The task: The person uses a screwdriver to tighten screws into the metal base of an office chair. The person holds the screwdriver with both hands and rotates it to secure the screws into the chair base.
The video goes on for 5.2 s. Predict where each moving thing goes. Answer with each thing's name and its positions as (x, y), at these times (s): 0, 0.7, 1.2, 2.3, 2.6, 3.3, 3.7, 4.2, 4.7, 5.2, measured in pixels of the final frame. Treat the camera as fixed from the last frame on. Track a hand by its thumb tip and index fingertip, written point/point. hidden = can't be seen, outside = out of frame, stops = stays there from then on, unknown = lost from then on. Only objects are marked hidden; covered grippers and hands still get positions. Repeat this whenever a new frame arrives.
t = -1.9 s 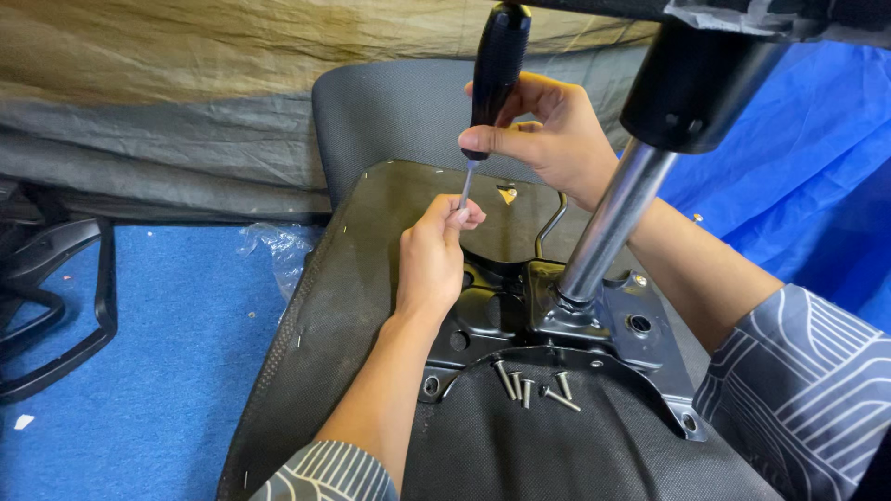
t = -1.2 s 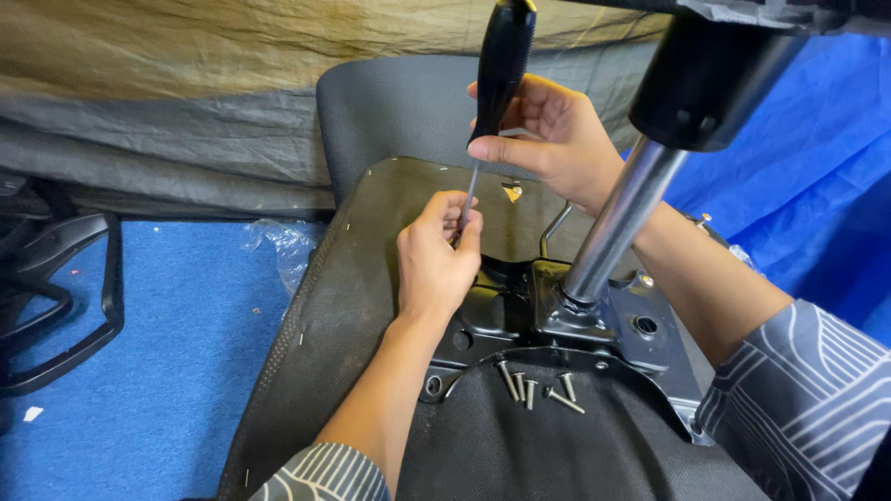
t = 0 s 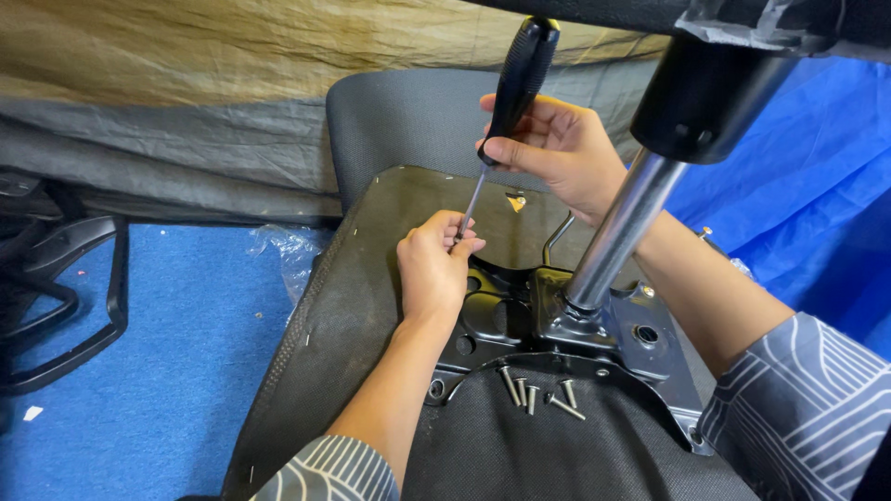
black and yellow screwdriver: (501, 128) (490, 129) (487, 129) (519, 132) (508, 131) (495, 130) (496, 122) (508, 127) stops
right hand: (495, 147)/(487, 105) (488, 155)/(484, 103) (486, 160)/(477, 118) (494, 145)/(496, 132) (494, 151)/(503, 118) (495, 146)/(496, 115) (498, 140)/(492, 115) (490, 161)/(490, 113) (489, 149)/(479, 116) (493, 145)/(486, 119)

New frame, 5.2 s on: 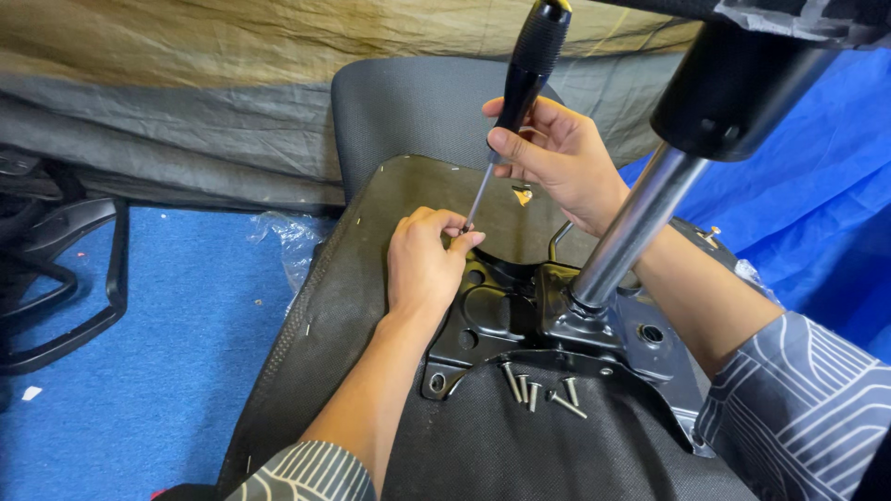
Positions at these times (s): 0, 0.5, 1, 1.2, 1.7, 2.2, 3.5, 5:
right hand: (495, 138)/(488, 110) (505, 136)/(491, 100) (501, 143)/(491, 104) (501, 140)/(492, 102) (502, 139)/(499, 84) (498, 142)/(493, 103) (499, 150)/(482, 121) (500, 148)/(502, 99)

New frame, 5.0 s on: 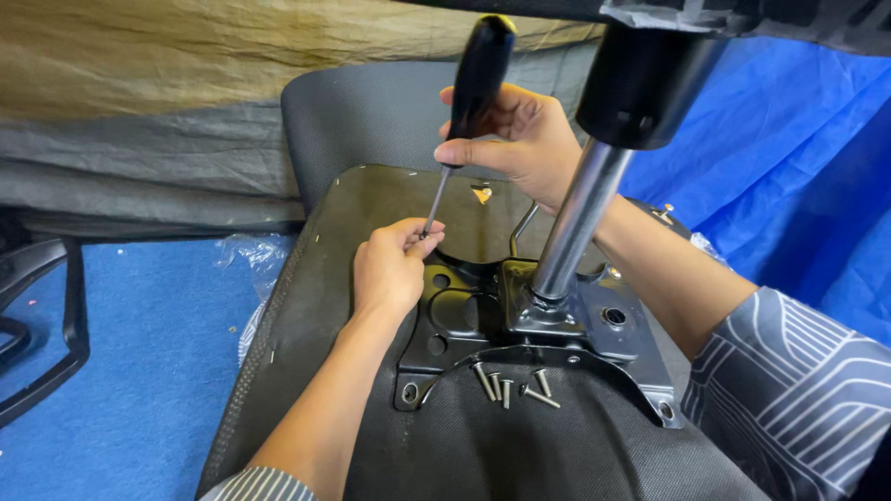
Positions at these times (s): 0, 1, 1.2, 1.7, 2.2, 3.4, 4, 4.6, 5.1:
black and yellow screwdriver: (461, 127) (470, 123) (446, 124) (483, 125) (462, 123) stops
right hand: (450, 153)/(447, 104) (452, 139)/(456, 111) (439, 151)/(435, 112) (462, 130)/(459, 116) (458, 144)/(450, 101) (455, 151)/(463, 120) (446, 152)/(447, 125) (453, 148)/(448, 127) (453, 137)/(449, 118)

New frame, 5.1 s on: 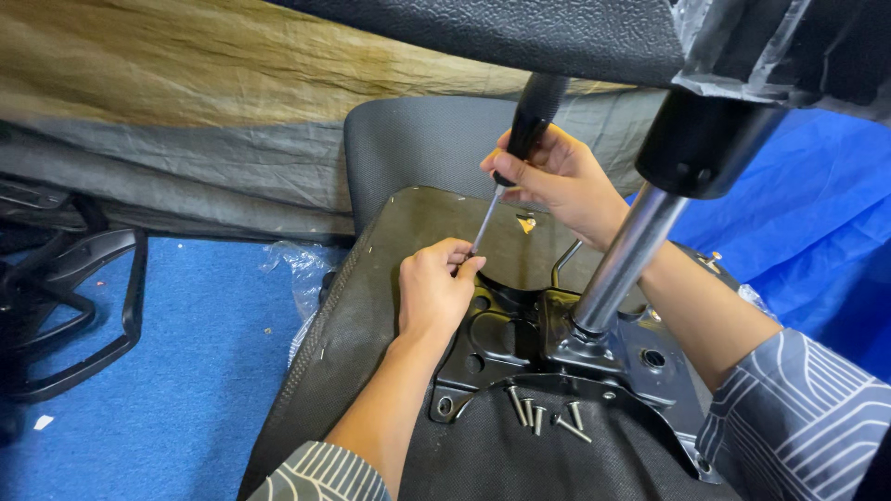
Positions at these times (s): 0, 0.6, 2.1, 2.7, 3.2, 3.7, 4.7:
right hand: (505, 163)/(502, 145) (500, 171)/(502, 136) (502, 174)/(492, 148) (496, 180)/(489, 165) (501, 172)/(497, 154) (497, 172)/(499, 164) (503, 182)/(504, 145)

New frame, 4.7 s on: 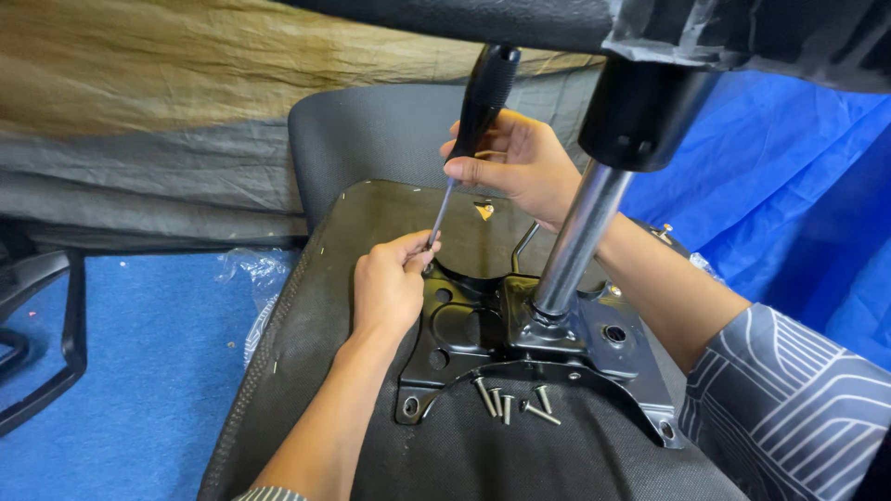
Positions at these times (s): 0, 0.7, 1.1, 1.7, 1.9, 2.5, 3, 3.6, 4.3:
black and yellow screwdriver: (465, 143) (471, 140) (482, 147) (457, 142) (458, 140) (463, 138) (461, 139) (465, 140) (446, 141)
right hand: (454, 169)/(453, 132) (463, 150)/(449, 132) (454, 165)/(448, 120) (455, 161)/(443, 133) (461, 156)/(444, 128) (469, 149)/(458, 124) (469, 155)/(457, 120) (464, 157)/(458, 118) (455, 163)/(437, 138)

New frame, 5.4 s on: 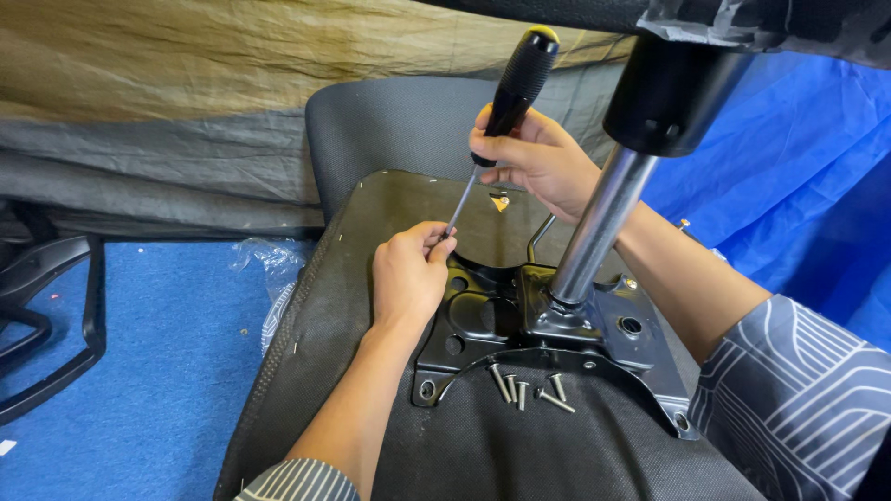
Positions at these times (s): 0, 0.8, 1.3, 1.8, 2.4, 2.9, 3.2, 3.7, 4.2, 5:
right hand: (478, 143)/(475, 129) (476, 145)/(476, 133) (482, 151)/(486, 138) (476, 163)/(473, 125) (470, 151)/(462, 124) (475, 173)/(473, 135) (473, 156)/(471, 134) (476, 147)/(469, 120) (471, 154)/(469, 109) (478, 150)/(475, 108)

